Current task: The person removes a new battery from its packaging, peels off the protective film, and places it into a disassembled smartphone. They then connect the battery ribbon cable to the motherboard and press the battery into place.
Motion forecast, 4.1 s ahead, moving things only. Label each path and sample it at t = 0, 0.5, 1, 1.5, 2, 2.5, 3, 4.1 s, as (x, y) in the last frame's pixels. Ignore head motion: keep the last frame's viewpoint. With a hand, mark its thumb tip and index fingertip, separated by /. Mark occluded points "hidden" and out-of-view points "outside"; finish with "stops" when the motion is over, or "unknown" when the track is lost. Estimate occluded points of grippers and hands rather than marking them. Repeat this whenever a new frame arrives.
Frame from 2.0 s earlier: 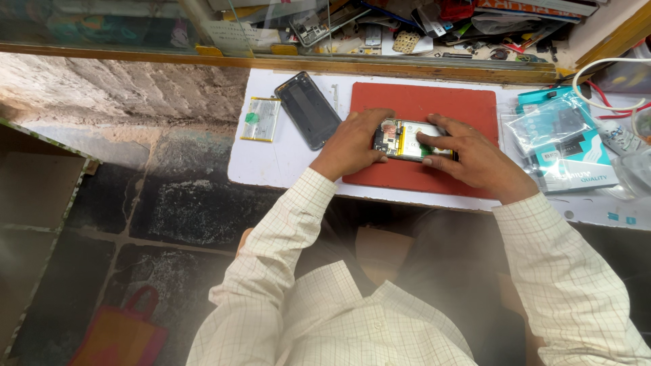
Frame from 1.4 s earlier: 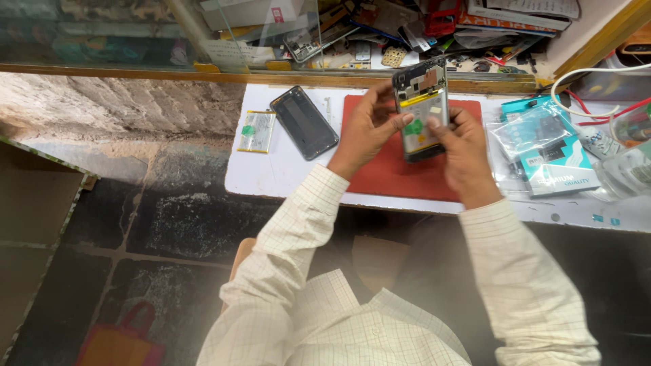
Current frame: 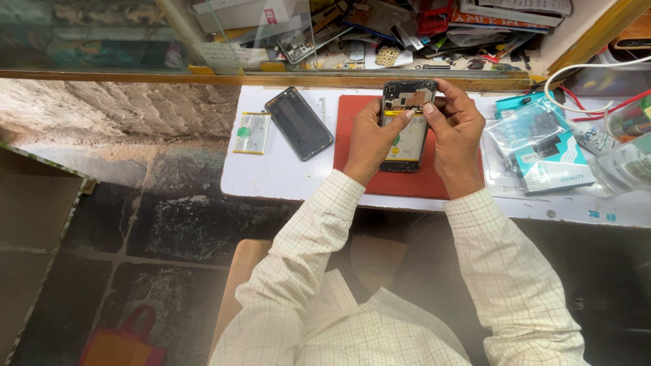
opened smartphone with exposed battery: (406, 126) (405, 125) (402, 130) (399, 131) (395, 132) stops
left hand: (410, 112)/(404, 110) (399, 108)/(403, 109) (392, 115)/(398, 117) (405, 117)/(396, 107) (411, 116)/(392, 109) (403, 118)/(391, 108) (396, 122)/(391, 106) (401, 121)/(394, 106)
right hand: (426, 108)/(435, 81) (427, 112)/(438, 95) (412, 115)/(422, 111) (428, 111)/(425, 112) (423, 125)/(421, 115) (413, 135)/(411, 114) (410, 136)/(407, 115) (410, 135)/(408, 121)

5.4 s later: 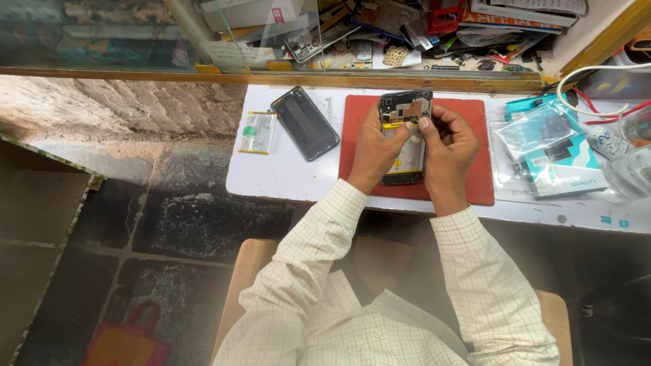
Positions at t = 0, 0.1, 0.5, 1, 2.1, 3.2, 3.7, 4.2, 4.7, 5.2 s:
opened smartphone with exposed battery: (404, 137) (404, 137) (405, 137) (406, 137) (403, 135) (409, 161) (409, 163) (409, 163) (415, 163) (410, 162)
left hand: (408, 123)/(402, 108) (408, 123)/(402, 109) (410, 122)/(403, 111) (402, 125)/(402, 113) (410, 124)/(407, 114) (389, 179)/(380, 154) (390, 181)/(378, 152) (390, 182)/(379, 150) (400, 157)/(400, 148) (399, 150)/(396, 150)
right hand: (421, 119)/(428, 108) (422, 119)/(429, 106) (417, 115)/(428, 95) (417, 113)/(425, 100) (412, 147)/(413, 127) (411, 159)/(409, 149) (405, 157)/(405, 149) (409, 148)/(408, 143) (434, 154)/(432, 147) (414, 157)/(415, 148)

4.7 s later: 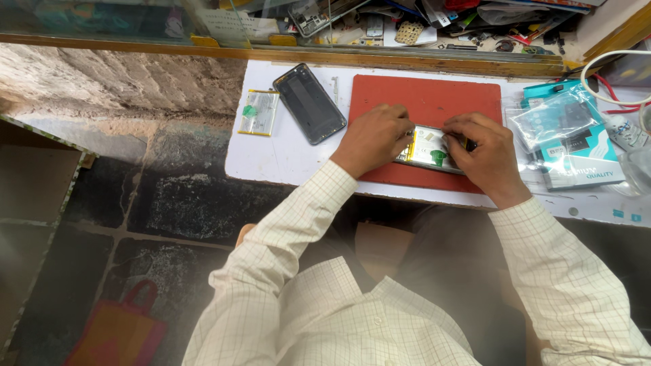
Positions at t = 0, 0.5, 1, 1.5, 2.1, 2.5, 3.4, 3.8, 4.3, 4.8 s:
teal battery packaging box: (572, 137) (572, 137) (572, 137) (569, 127) (628, 105) (591, 92) (463, 84) (470, 78) (549, 102) (569, 119)
clear plastic sleeve: (553, 119) (553, 119) (553, 119) (553, 120) (579, 101) (594, 87) (411, 77) (348, 29) (493, 131) hidden
left hand: (408, 140)/(409, 130) (407, 133)/(404, 133) (396, 135)/(400, 122) (389, 157)/(391, 128) (390, 155)/(390, 129) (389, 156)/(389, 130) (401, 84)/(399, 88) (323, 65)/(326, 69) (467, 123)/(464, 118) (293, 129)/(235, 102)
right hand: (445, 137)/(444, 130) (424, 141)/(426, 131) (429, 139)/(425, 129) (554, 166)/(615, 142) (618, 140)/(647, 131) (616, 122)/(631, 99) (478, 122)/(498, 89) (483, 118)/(498, 87) (572, 136)/(577, 117) (592, 145)/(605, 130)

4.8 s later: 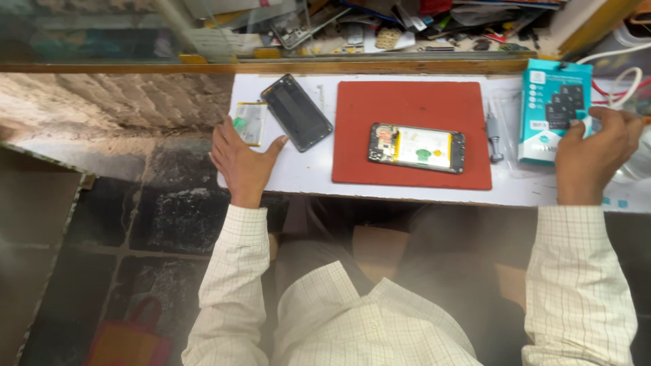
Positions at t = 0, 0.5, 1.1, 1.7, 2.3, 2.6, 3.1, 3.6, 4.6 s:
opened smartphone with exposed battery: (416, 147) (416, 147) (416, 147) (416, 147) (416, 147) (416, 147) (416, 147) (404, 147) (401, 148)
loose silver battery with yellow edges: (248, 123) (210, 125) (381, 127) (397, 115) (400, 118) (402, 119) (268, 120) (258, 141) (259, 141)
left hand: (284, 138)/(226, 115) (239, 132)/(203, 114) (367, 134)/(345, 109) (384, 116)/(380, 110) (383, 116)/(382, 114) (373, 110)/(383, 115) (247, 100)/(256, 104) (253, 118)/(243, 110) (381, 153)/(389, 135)
right hand: (580, 136)/(591, 121) (532, 143)/(544, 128) (398, 131)/(386, 123) (411, 112)/(419, 95) (411, 113)/(421, 95) (413, 114)/(423, 95) (445, 121)/(450, 101) (407, 142)/(401, 130) (410, 141)/(400, 136)

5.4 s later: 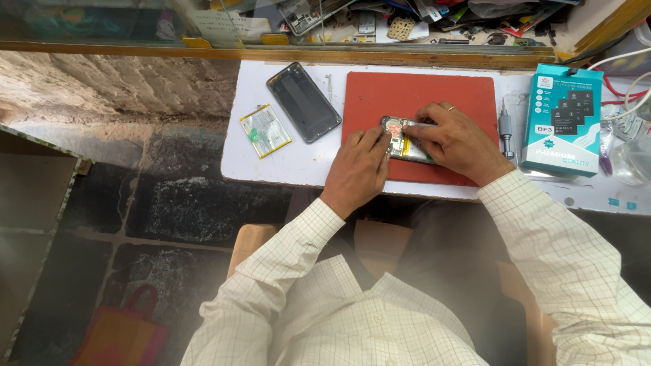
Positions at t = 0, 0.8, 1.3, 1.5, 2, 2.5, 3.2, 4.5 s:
opened smartphone with exposed battery: (415, 142) (423, 141) (440, 119) (430, 98) stops
left hand: (387, 156)/(389, 134) (397, 158)/(391, 127) (412, 129)/(393, 89) (428, 95)/(424, 82) (433, 88)/(428, 78) (434, 87)/(428, 78) (428, 96)/(424, 75) (419, 93)/(422, 78)
right hand: (421, 139)/(405, 130) (431, 158)/(436, 104) (442, 121)/(444, 102) (435, 105)/(442, 87) (445, 91)/(455, 82) (444, 80)/(467, 69) (441, 78)/(469, 81) (437, 87)/(438, 76)

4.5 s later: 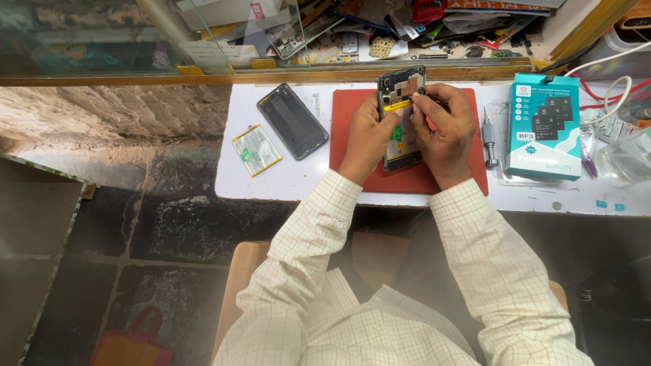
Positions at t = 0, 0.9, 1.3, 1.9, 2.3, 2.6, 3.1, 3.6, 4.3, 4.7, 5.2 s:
opened smartphone with exposed battery: (403, 118) (405, 120) (397, 121) (398, 123) (398, 124) (394, 125) (398, 124) (399, 125) (400, 147) (399, 158) (397, 157)
left hand: (400, 110)/(402, 97) (403, 115)/(405, 98) (397, 110)/(397, 101) (406, 100)/(402, 98) (405, 103)/(400, 97) (400, 103)/(398, 98) (394, 117)/(397, 102) (397, 121)/(398, 101) (387, 156)/(376, 137) (373, 167)/(360, 145) (373, 151)/(372, 142)
right hand: (415, 104)/(415, 95) (417, 114)/(416, 99) (412, 116)/(416, 97) (415, 115)/(427, 103) (415, 118)/(428, 105) (410, 122)/(426, 99) (413, 101)/(423, 72) (411, 105)/(419, 74) (407, 183)/(411, 128) (413, 188)/(411, 136) (396, 157)/(392, 149)

